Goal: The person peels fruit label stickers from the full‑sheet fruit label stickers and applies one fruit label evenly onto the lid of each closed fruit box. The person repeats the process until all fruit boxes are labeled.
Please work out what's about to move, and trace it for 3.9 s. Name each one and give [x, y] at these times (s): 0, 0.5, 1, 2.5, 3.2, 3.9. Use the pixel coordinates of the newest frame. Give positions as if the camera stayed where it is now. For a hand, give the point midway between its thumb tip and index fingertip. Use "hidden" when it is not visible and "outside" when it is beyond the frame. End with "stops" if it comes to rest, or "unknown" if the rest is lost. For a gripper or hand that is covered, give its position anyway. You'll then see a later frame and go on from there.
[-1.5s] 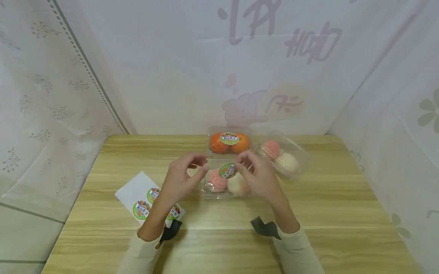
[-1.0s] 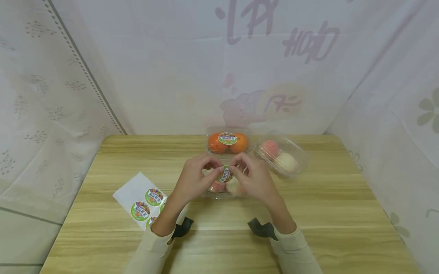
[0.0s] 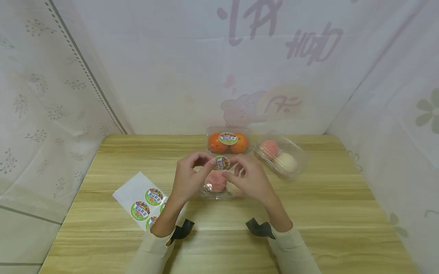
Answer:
right hand: [232, 171] [233, 173] [239, 169] [241, 162] [241, 163] [241, 166]

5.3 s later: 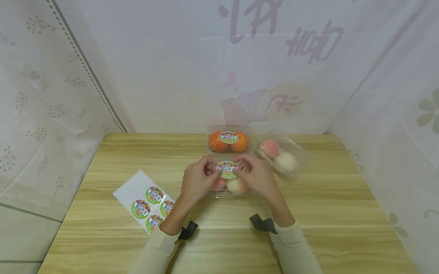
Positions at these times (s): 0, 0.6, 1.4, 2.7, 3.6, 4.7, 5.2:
right hand: [241, 167] [241, 170] [241, 171] [239, 173] [236, 175] [238, 175] [240, 174]

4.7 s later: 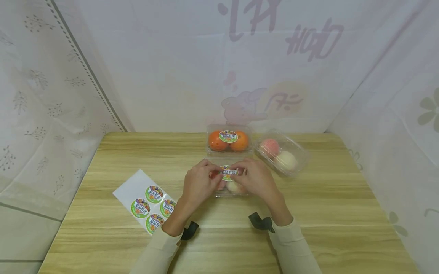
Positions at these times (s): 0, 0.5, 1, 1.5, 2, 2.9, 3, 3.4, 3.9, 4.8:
oval fruit label sticker: [229, 173] [229, 173] [228, 173] [228, 173] [228, 173] [223, 173] [220, 173] [205, 172] [185, 169] [175, 155]
clear plastic box of two peaches: [228, 179] [228, 179] [228, 179] [228, 179] [228, 179] [223, 178] [221, 178] [206, 177] [186, 174] [177, 160]
left hand: [230, 174] [229, 174] [223, 173] [212, 174] [211, 177] [209, 184] [206, 184] [190, 184] [171, 180] [164, 168]
right hand: [238, 174] [240, 174] [246, 173] [253, 172] [260, 177] [253, 184] [251, 183] [235, 182] [215, 177] [205, 161]

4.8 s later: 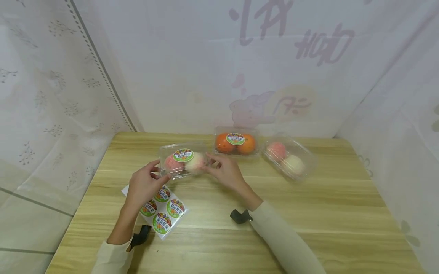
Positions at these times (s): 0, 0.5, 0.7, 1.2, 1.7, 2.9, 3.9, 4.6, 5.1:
oval fruit label sticker: [183, 155] [184, 150] [184, 148] [184, 144] stops
clear plastic box of two peaches: [185, 161] [185, 156] [185, 153] [185, 150] stops
clear plastic box of two peaches: [287, 158] [287, 158] [287, 158] [287, 158] [287, 158] [287, 158] [288, 158] [289, 161] [291, 170]
left hand: [172, 168] [173, 163] [174, 161] [174, 157] [174, 156] [224, 167] [262, 167] [266, 167] [269, 169]
right hand: [211, 162] [212, 158] [211, 156] [212, 154] [215, 154] [280, 164] [308, 163] [317, 167] [319, 176]

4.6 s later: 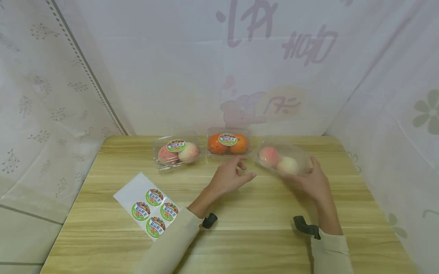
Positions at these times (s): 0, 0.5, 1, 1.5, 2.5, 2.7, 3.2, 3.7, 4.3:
clear plastic box of two peaches: [281, 160] [284, 169] [281, 175] [279, 181] [244, 184] [235, 184] [223, 186] [222, 187] [223, 190]
left hand: [259, 166] [262, 168] [263, 172] [264, 177] [232, 181] [225, 182] [214, 183] [211, 184] [192, 184]
right hand: [308, 165] [311, 173] [309, 180] [306, 183] [273, 182] [266, 182] [255, 183] stops

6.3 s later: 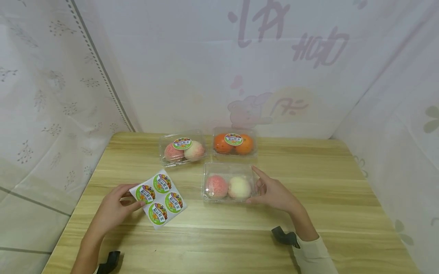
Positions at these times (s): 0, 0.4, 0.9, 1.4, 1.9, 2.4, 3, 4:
white sheet of fruit label stickers: [157, 199] [163, 190] [179, 181] [195, 176] [222, 178] [231, 180] [234, 182] [235, 182]
left hand: [150, 196] [157, 187] [173, 176] [189, 167] [215, 171] [226, 173] [232, 176] [227, 171]
right hand: [258, 183] [258, 183] [258, 183] [262, 175] [249, 165] [244, 163] [238, 167] [242, 164]

